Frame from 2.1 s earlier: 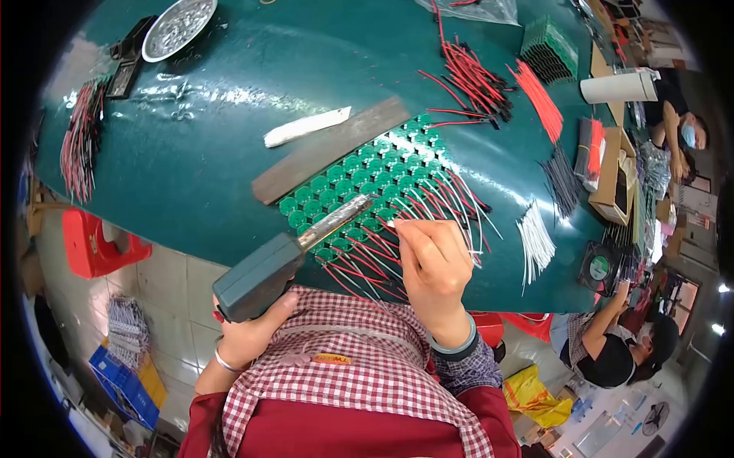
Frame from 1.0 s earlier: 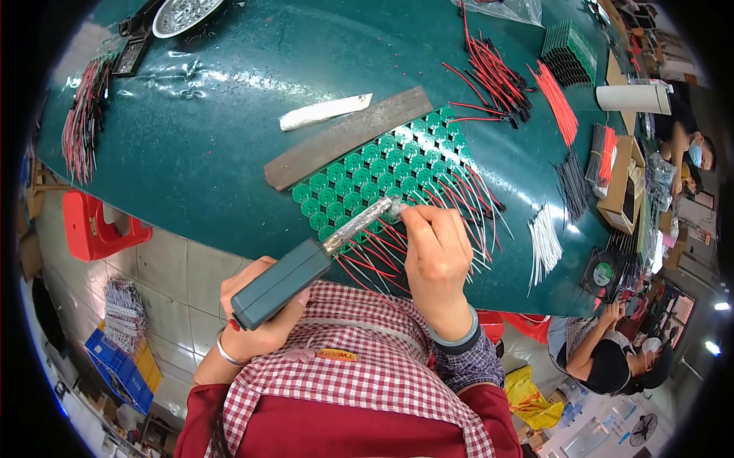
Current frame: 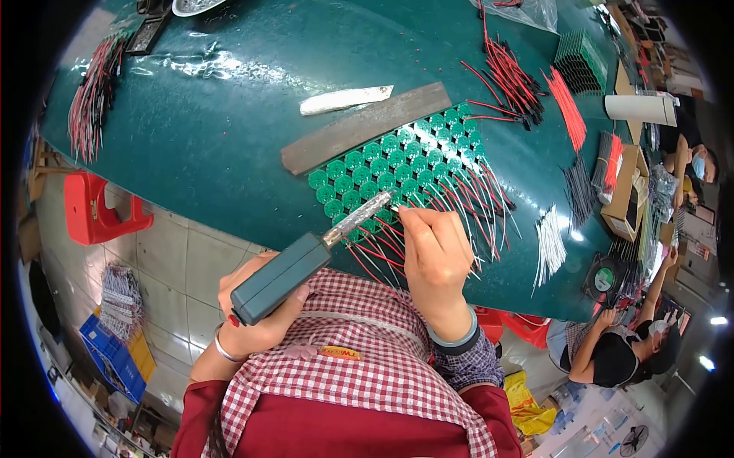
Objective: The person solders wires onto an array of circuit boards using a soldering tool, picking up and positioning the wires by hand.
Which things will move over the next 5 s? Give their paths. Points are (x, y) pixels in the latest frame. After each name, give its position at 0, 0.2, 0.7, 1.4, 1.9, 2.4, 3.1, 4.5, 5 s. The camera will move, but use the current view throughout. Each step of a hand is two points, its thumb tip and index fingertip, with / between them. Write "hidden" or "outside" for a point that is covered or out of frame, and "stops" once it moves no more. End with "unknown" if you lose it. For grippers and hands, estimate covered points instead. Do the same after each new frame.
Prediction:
dark green soldering gun: (296, 268) (300, 271) (293, 275) (285, 278) (292, 280) (278, 283) (275, 286) (269, 290) (267, 296)
small bunch of white wires: (397, 210) (399, 208) (398, 208) (392, 213) (384, 214) (383, 215) (370, 223) (367, 222) (357, 229)
left hand: (298, 291)/(295, 269) (302, 290)/(297, 271) (301, 293)/(295, 279) (291, 299)/(285, 275) (292, 299)/(286, 284) (286, 300)/(280, 284) (282, 306)/(274, 283) (278, 310)/(271, 289) (271, 313)/(264, 295)
right hand: (408, 226)/(408, 207) (407, 225)/(407, 206) (409, 228)/(405, 206) (404, 228)/(403, 213) (396, 232)/(392, 213) (395, 229)/(392, 214) (384, 234)/(378, 224) (383, 238)/(376, 221) (369, 239)/(362, 231)

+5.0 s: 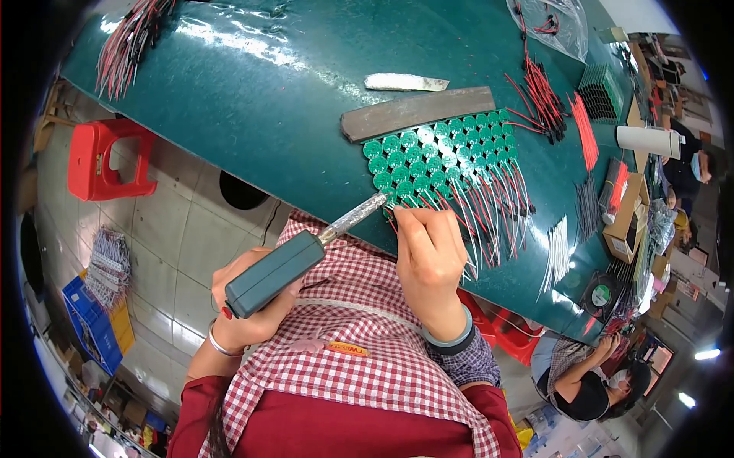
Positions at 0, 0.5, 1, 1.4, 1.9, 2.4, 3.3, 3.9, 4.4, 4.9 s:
dark green soldering gun: (291, 264) (295, 270) (284, 266) (289, 258) (311, 247) (336, 245) (329, 241) (337, 244) (282, 220) outside
small bunch of white wires: (395, 207) (394, 208) (392, 208) (407, 207) (441, 196) (437, 192) (439, 193) (437, 191) (432, 187) (431, 197)
left hand: (292, 284)/(289, 262) (293, 287)/(287, 275) (289, 287)/(287, 267) (294, 282)/(290, 262) (315, 274)/(313, 246) (332, 264)/(329, 245) (329, 263)/(326, 240) (329, 265)/(330, 244) (298, 246)/(292, 222) (208, 13)/(187, 15)
right hand: (403, 220)/(402, 209) (402, 222)/(400, 209) (403, 221)/(401, 206) (415, 223)/(416, 208) (447, 209)/(451, 197) (443, 208)/(446, 192) (448, 210)/(450, 192) (441, 211)/(447, 190) (439, 205)/(441, 185) (442, 212)/(442, 197)

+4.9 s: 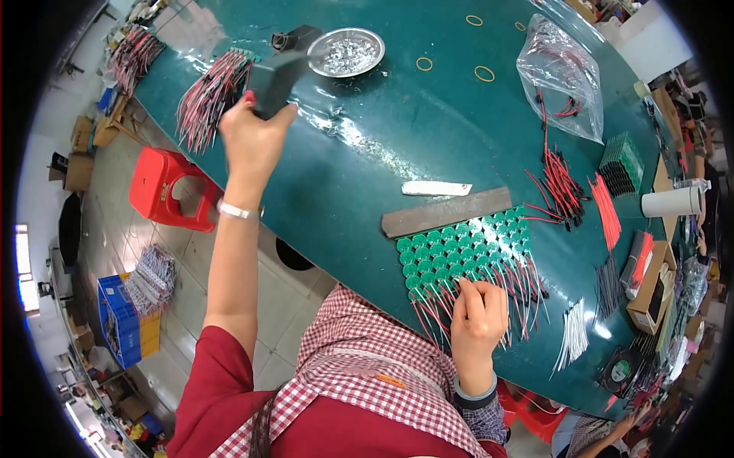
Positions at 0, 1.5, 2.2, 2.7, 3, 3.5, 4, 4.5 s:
dark green soldering gun: (279, 78) (372, 182) (387, 194) (441, 246) (451, 261) (455, 269) (443, 267) (434, 270)
small bunch of black wires: hidden (606, 277) (569, 269) (525, 259) (521, 258) (521, 258) (521, 258) (517, 262)
left hand: (286, 103)/(268, 98) (381, 227)/(368, 178) (402, 240)/(389, 188) (443, 269)/(441, 247) (446, 283)/(451, 264) (446, 288)/(447, 271) (438, 286)/(445, 266) (427, 289)/(434, 268)
right hand: (465, 294)/(465, 281) (606, 281)/(609, 280) (582, 276)/(584, 273) (527, 275)/(534, 260) (521, 276)/(528, 260) (521, 278)/(529, 259) stops

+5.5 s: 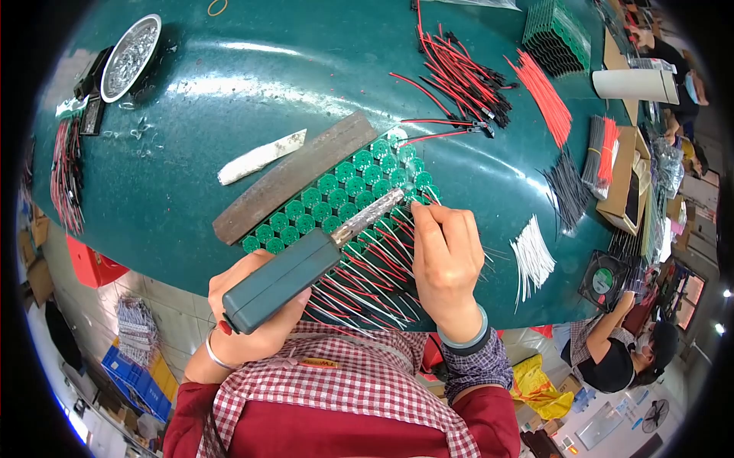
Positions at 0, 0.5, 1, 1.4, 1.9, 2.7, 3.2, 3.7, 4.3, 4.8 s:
dark green soldering gun: (298, 269) (290, 271) (295, 280) (299, 282) (282, 284) (286, 292) (274, 295) (267, 300) (277, 303) (264, 303)
small bunch of black wires: (412, 203) (411, 204) (398, 213) (398, 213) (398, 213) (384, 221) (385, 222) (370, 232) stops
left hand: (304, 291)/(294, 272) (297, 295)/(289, 270) (299, 300)/(289, 284) (298, 302)/(288, 289) (292, 305)/(282, 283) (288, 313)/(279, 298) (284, 316)/(274, 294) (276, 319)/(264, 299) (281, 324)/(268, 310) (275, 321)/(263, 306)
right hand: (423, 228)/(421, 202) (421, 228)/(421, 204) (411, 235)/(407, 215) (411, 237)/(407, 213) (411, 234)/(407, 212) (397, 242)/(392, 223) (398, 242)/(392, 222) (384, 253)/(378, 233) stops

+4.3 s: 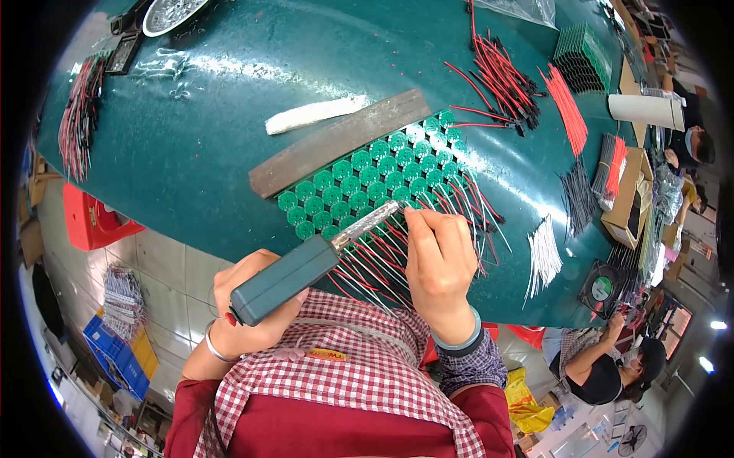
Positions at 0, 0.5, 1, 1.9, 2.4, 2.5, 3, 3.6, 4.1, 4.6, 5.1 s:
dark green soldering gun: (299, 270) (286, 270) (301, 266) (276, 266) (285, 273) (286, 274) (291, 277) (278, 280) (277, 285) (276, 288) (270, 288)
small bunch of black wires: (405, 208) (405, 207) (406, 207) (408, 206) (394, 214) (392, 215) (393, 215) (393, 215) (378, 223) stops
left hand: (300, 294)/(290, 277) (294, 290)/(284, 272) (301, 288)/(293, 274) (290, 293)/(284, 272) (288, 297)/(285, 276) (288, 295)/(284, 277) (292, 296)/(286, 283) (284, 303)/(279, 281) (281, 305)/(274, 288) (281, 308)/(273, 293) (277, 311)/(267, 288)
right hand: (415, 232)/(414, 209) (416, 231)/(413, 206) (416, 230)/(414, 206) (415, 224)/(414, 205) (404, 236)/(400, 215) (404, 237)/(398, 215) unknown

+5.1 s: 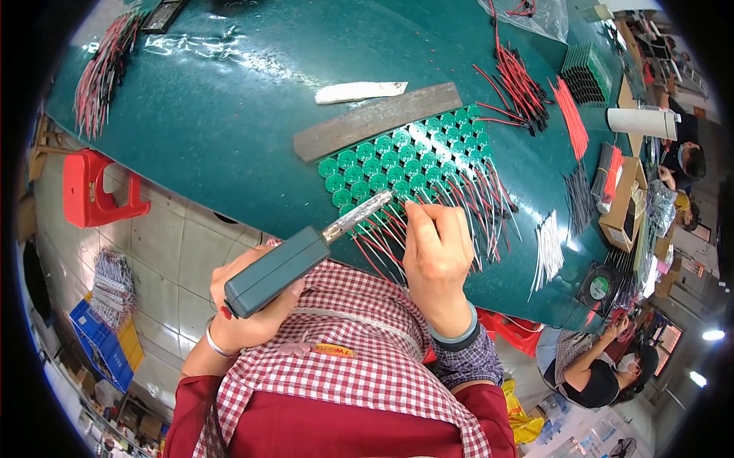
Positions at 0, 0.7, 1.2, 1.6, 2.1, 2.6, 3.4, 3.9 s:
dark green soldering gun: (291, 262) (288, 267) (277, 267) (261, 243) (251, 220) (257, 215) (251, 235) (239, 235)
small bunch of black wires: (405, 203) (391, 208) (389, 207) hidden hidden hidden hidden hidden
small bunch of black wires: hidden hidden hidden hidden (577, 189) (576, 184) (545, 169) (545, 184)
left hand: (295, 287)/(289, 261) (289, 287)/(285, 270) (284, 288)/(282, 268) (287, 278)/(278, 252) (266, 244)/(255, 218) (274, 243)/(256, 218) (275, 263)/(264, 244) (265, 266)/(249, 231)
right hand: (414, 222)/(413, 202) (397, 224)/(398, 210) (395, 220)/(397, 208) (401, 223)/(404, 213) (567, 203)/(571, 196) (571, 197)/(574, 191) (545, 184)/(545, 182) (551, 189)/(551, 184)

